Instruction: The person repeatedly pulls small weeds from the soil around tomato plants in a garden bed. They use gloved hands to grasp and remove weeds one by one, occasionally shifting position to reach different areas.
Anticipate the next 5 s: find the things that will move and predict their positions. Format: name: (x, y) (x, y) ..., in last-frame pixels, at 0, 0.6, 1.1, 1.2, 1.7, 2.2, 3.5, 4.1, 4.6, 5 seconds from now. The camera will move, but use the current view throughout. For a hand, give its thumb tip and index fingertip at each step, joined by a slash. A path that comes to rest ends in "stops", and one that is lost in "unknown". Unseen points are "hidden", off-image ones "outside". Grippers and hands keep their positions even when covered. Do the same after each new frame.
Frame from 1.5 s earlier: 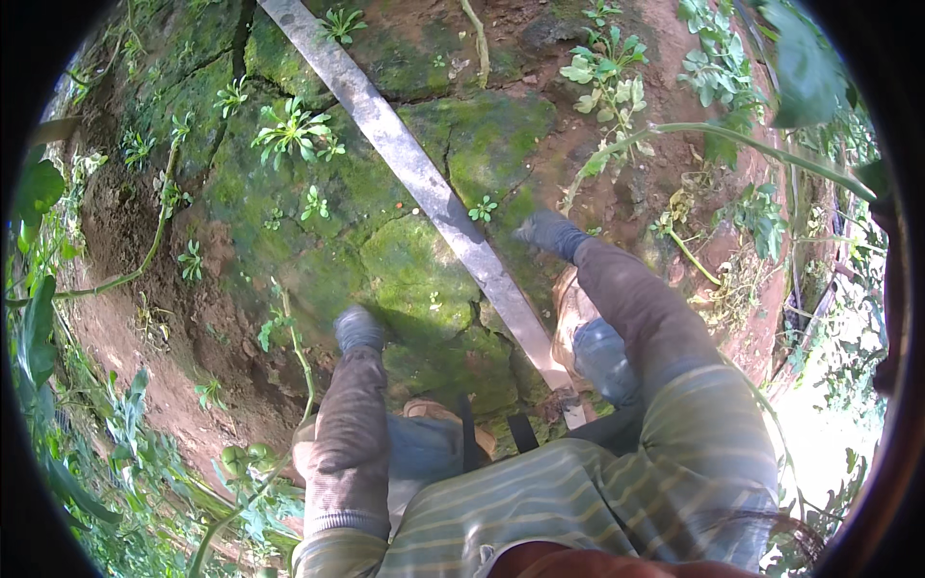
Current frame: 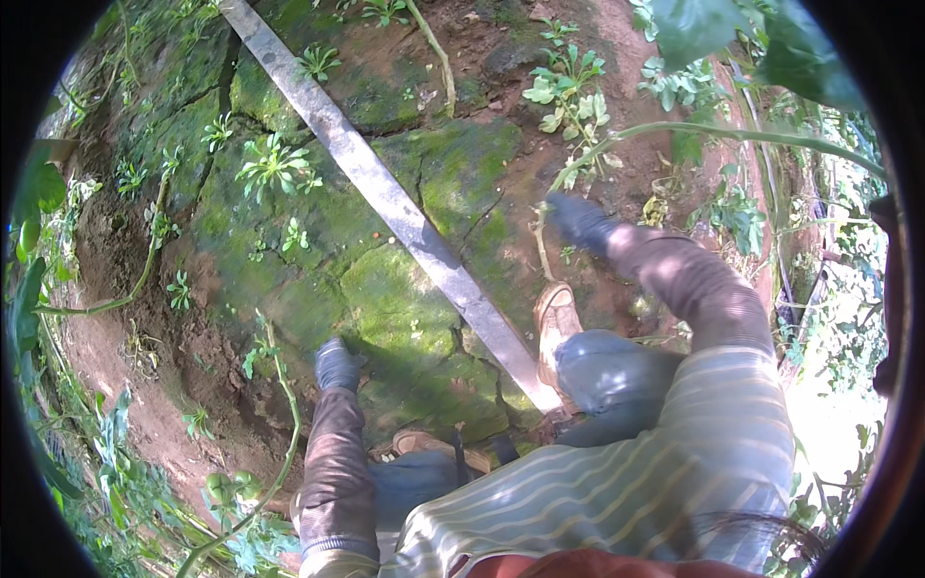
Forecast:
leafy weed clump with pale leaves: (569, 90) (553, 90) (540, 87) (539, 89) (674, 68) (674, 68) hidden hidden hidden hidden
left hand: (362, 359)/(346, 350) (361, 357)/(339, 350) (360, 359)/(344, 352) (359, 360)/(342, 352) (359, 358)/(346, 353) (359, 360)/(344, 353) (356, 346)/(354, 344) (356, 340)/(355, 339) (361, 343)/(357, 340) (362, 349)/(356, 346)
right hand: (555, 215)/(548, 203) (562, 116)/(553, 100) (571, 92)/(569, 89) (573, 90)/(571, 88) (611, 109)/(608, 90) (595, 109)/(600, 94) (368, 192)/(251, 193) outside/(205, 552) outside/(312, 516) (437, 193)/(458, 196)

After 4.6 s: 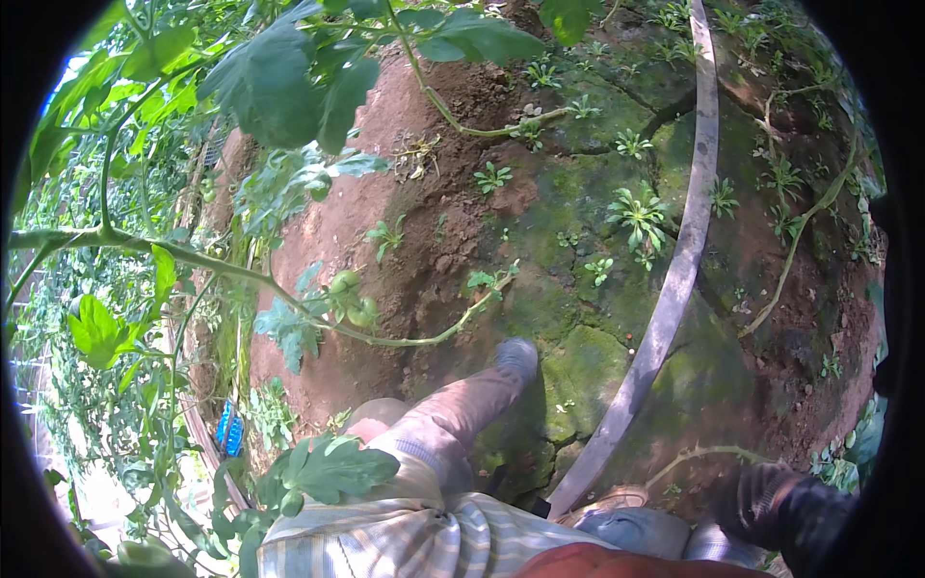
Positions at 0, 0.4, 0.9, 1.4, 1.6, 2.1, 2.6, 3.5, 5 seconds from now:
small tomato leaf sprig: (484, 279) (484, 279) (484, 279) (484, 279) (484, 280) (460, 261) hidden hidden hidden
left hand: (525, 361)/(523, 355) (519, 364)/(518, 357) (506, 358)/(508, 350) (445, 325)/(442, 318) (492, 301)/(487, 287) (474, 273)/(471, 275) (486, 307)/(487, 301) (398, 249)/(396, 252) (399, 370)/(398, 366)
right hand: (702, 539)/(689, 493) (685, 367)/(688, 384) (684, 381)/(689, 396) (682, 380)/(688, 394) (683, 387)/(688, 401) (684, 382)/(687, 398) (685, 379)/(692, 395) stops

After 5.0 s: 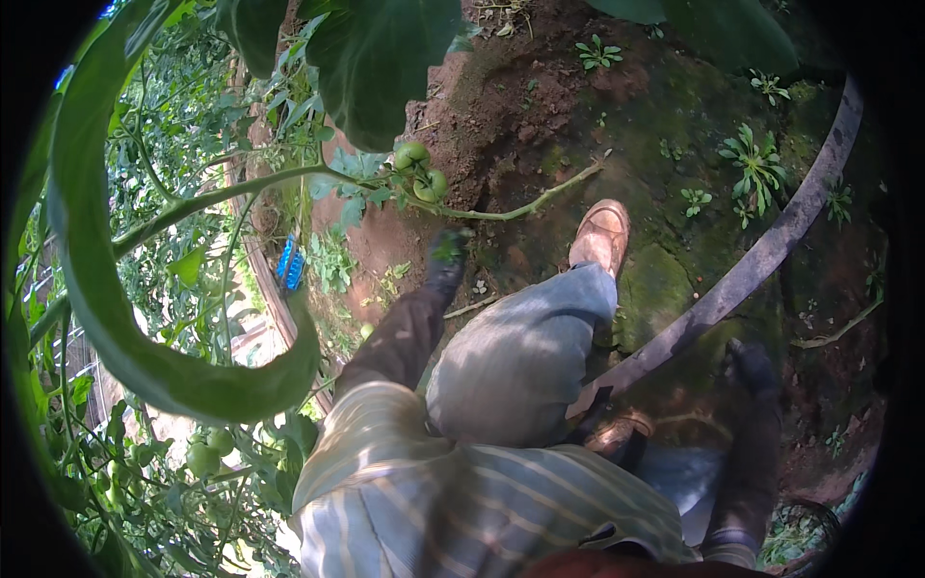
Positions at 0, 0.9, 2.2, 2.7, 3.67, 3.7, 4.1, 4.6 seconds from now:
large lobed tomato leaf: (347, 191) (432, 259) (444, 276) (486, 214) hidden hidden hidden hidden
left hand: (463, 236)/(463, 231) (392, 206)/(394, 197) (394, 197)/(399, 202) (405, 204)/(415, 197) (366, 217)/(348, 205) (381, 221)/(364, 208) (425, 204)/(421, 217) (437, 229)/(428, 229)

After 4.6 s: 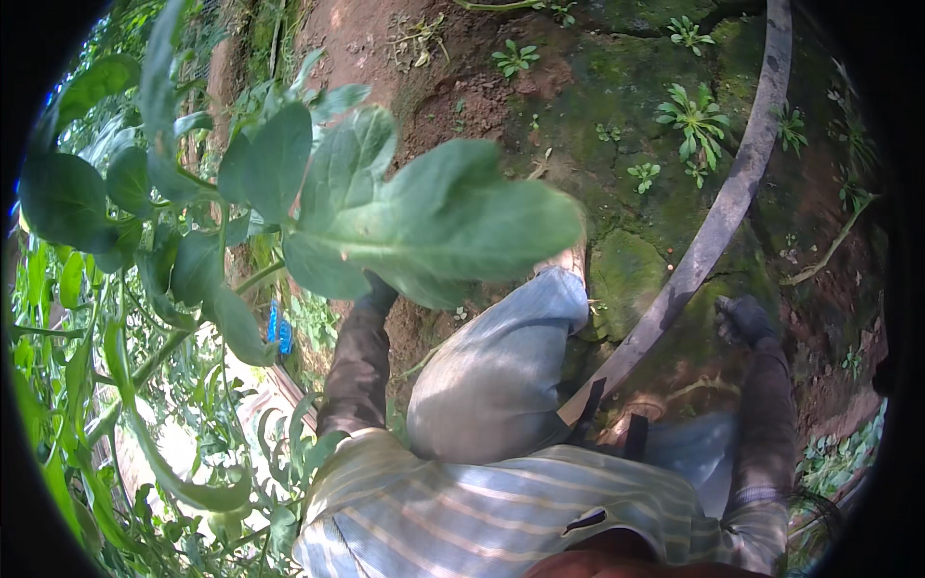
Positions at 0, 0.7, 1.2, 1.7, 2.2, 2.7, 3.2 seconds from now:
large rosette weed: (692, 118) (692, 118) (692, 118) (692, 118) (692, 118) (692, 118) (706, 134)
left hand: (404, 268)/(396, 270) (444, 56)/(427, 30) (373, 78)/(370, 69) (520, 55)/(502, 60) (614, 170)/(617, 152) (631, 182)/(632, 170) (683, 123)/(689, 108)

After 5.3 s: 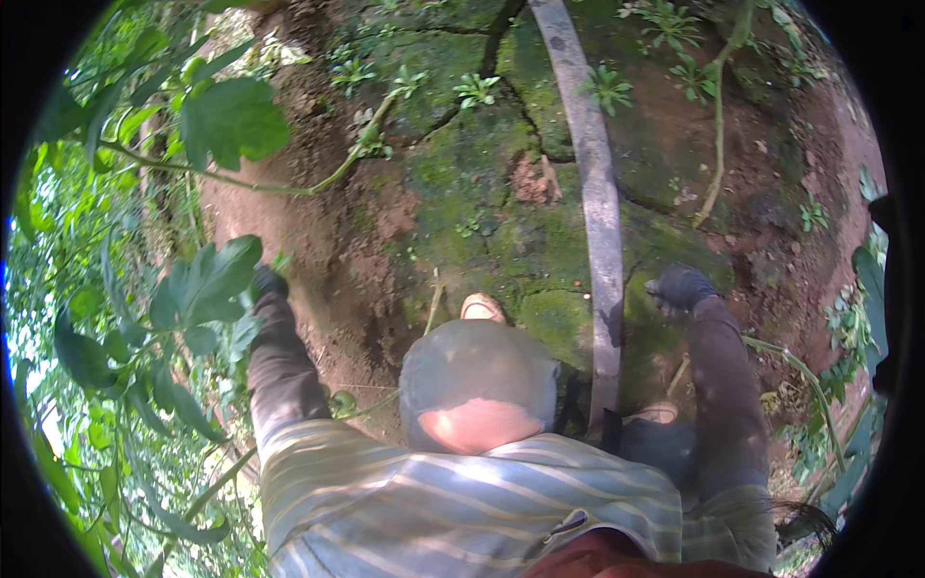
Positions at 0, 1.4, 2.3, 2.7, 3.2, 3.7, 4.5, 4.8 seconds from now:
small green weed: (812, 215) (812, 215) (806, 227) (823, 121) hidden hidden hidden hidden
left hand: (274, 254)/(268, 252) (469, 216)/(466, 217) (462, 220)/(457, 211) stops
right hand: (649, 286)/(660, 305) (692, 237)/(699, 236) (798, 225)/(803, 227) (814, 113)/(821, 121) (802, 73)/(806, 80) (749, 66)/(753, 64) (723, 101)/(720, 89) (685, 96)/(686, 94)

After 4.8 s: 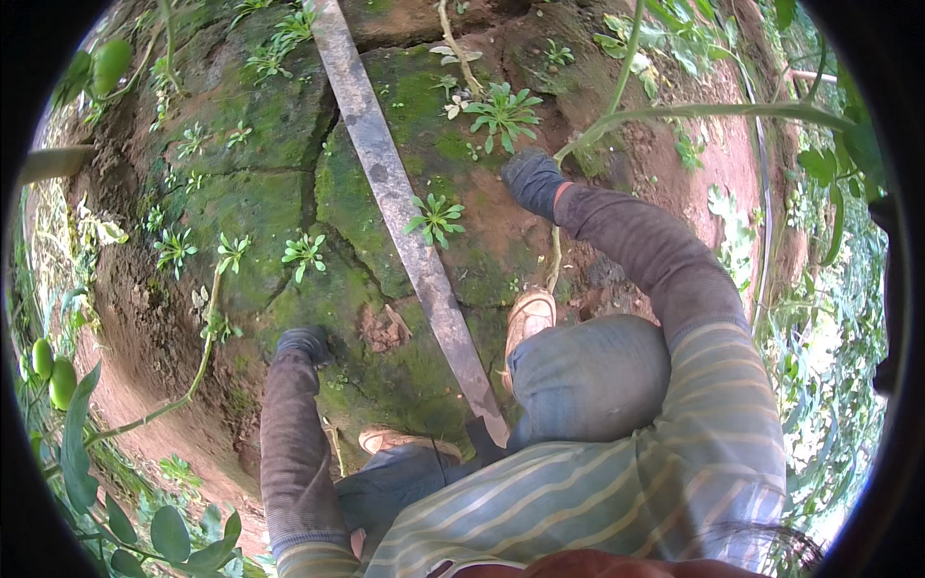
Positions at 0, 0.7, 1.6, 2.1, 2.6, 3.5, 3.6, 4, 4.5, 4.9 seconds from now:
light green rosette weed: (303, 256) (303, 256) (303, 256) (303, 256) (303, 256) (301, 246) (286, 249) (216, 326) (221, 319) (219, 314)
left hand: (326, 361)/(318, 351) (327, 362)/(319, 354) (327, 357)/(319, 348) (329, 355)/(320, 348) (333, 356)/(323, 345) (315, 248)/(303, 251) (303, 252)/(293, 253) (231, 326)/(226, 330) (235, 315)/(228, 318) (231, 310)/(231, 319)
right hand: (517, 181)/(517, 176) (497, 118)/(496, 109) (427, 201)/(433, 191) (438, 216)/(439, 211) (697, 211)/(700, 204) (417, 120)/(415, 137) stops

